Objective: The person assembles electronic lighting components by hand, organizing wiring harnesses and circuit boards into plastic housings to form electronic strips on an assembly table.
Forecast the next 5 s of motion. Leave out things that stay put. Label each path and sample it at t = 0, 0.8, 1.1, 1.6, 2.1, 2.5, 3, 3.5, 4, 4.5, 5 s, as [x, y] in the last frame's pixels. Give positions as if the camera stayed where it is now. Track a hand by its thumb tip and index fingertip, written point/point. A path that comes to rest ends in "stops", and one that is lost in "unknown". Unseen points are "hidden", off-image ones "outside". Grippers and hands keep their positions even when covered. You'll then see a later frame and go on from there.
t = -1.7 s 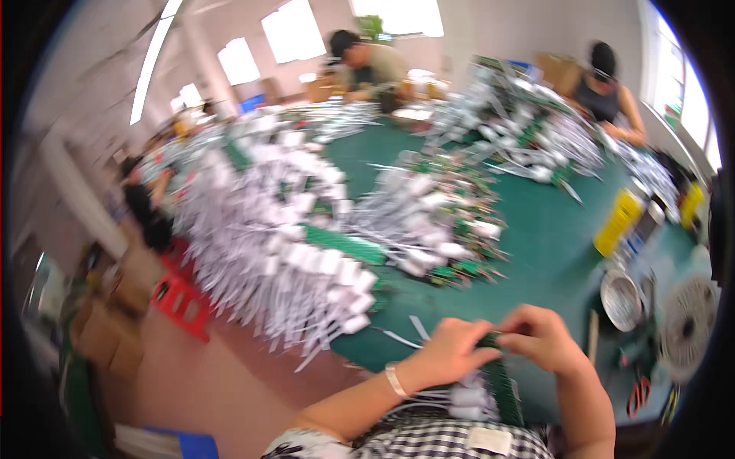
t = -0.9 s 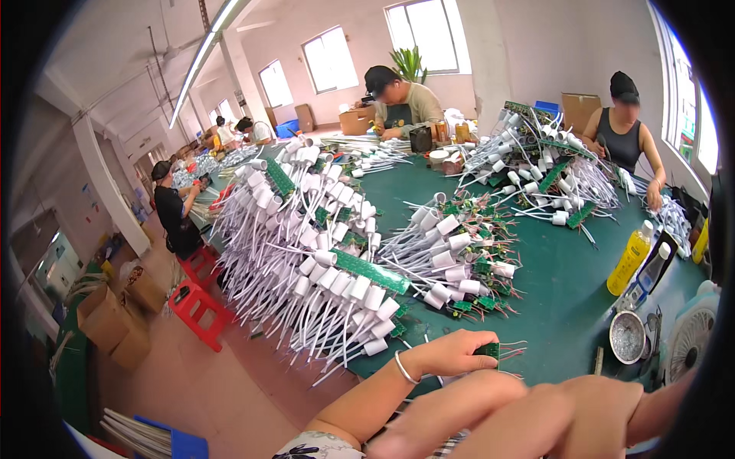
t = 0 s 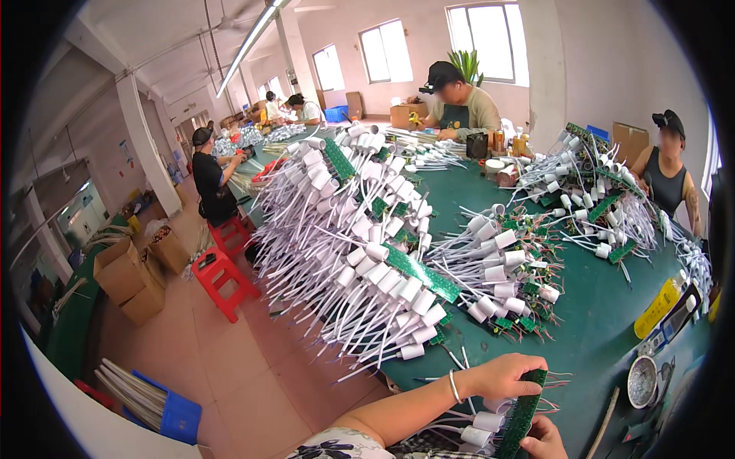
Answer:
green circuit board strip with white sockets and wires: [517, 415] [517, 425] [506, 422] [519, 428] [517, 424] [518, 424] [520, 425] [514, 425] [512, 425] [509, 419] [520, 431]
left hand: [536, 392]/[539, 378] [538, 402]/[546, 386] [522, 398]/[531, 385] [539, 402]/[538, 389] [538, 397]/[539, 385] [540, 397]/[540, 386] [536, 398]/[537, 386] [533, 397]/[533, 384] [527, 396]/[526, 382] [515, 395]/[519, 380] [533, 407]/[540, 396]
right hand: [520, 442]/[515, 423] [529, 442]/[521, 419] [513, 439]/[511, 431] [529, 442]/[536, 425] [526, 433]/[528, 428] [517, 438]/[518, 428] [560, 427]/[556, 419] [511, 453]/[513, 450] [511, 458]/[513, 450] outside/[500, 444] outside

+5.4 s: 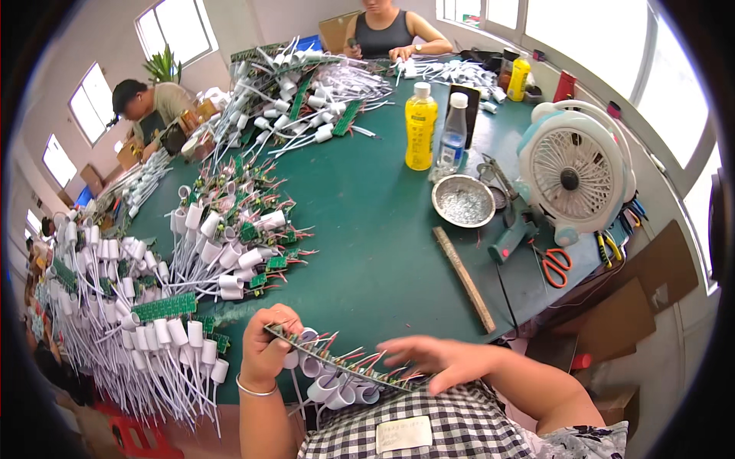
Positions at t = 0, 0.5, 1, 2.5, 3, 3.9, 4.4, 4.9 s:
green circuit board strip with white sockets and wires: [338, 364] [337, 392] [333, 326] [330, 282] [335, 270] [327, 275] [329, 274] [331, 266]
left hand: [290, 344]/[287, 326] [288, 365]/[288, 345] [256, 302]/[255, 290] [301, 283]/[300, 272] [312, 276]/[305, 267] [306, 288]/[310, 268] [303, 286]/[310, 271] [291, 272]/[293, 267]
right hand: [428, 394]/[391, 353] [410, 425]/[404, 408] [478, 290]/[461, 285] [368, 260]/[368, 258] [361, 258]/[368, 245] [311, 292]/[305, 279] [308, 295]/[303, 289] [302, 281]/[311, 272]

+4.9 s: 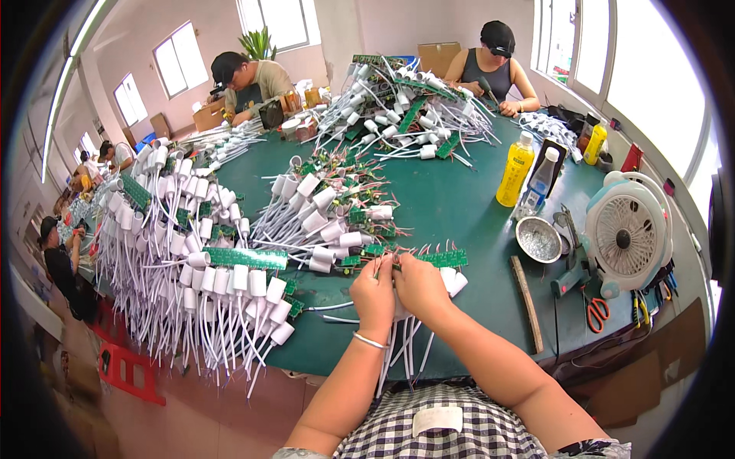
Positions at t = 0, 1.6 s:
left hand: [387, 260]/[388, 257] [409, 282]/[412, 262]
right hand: [393, 270]/[401, 265] [458, 271]/[453, 257]

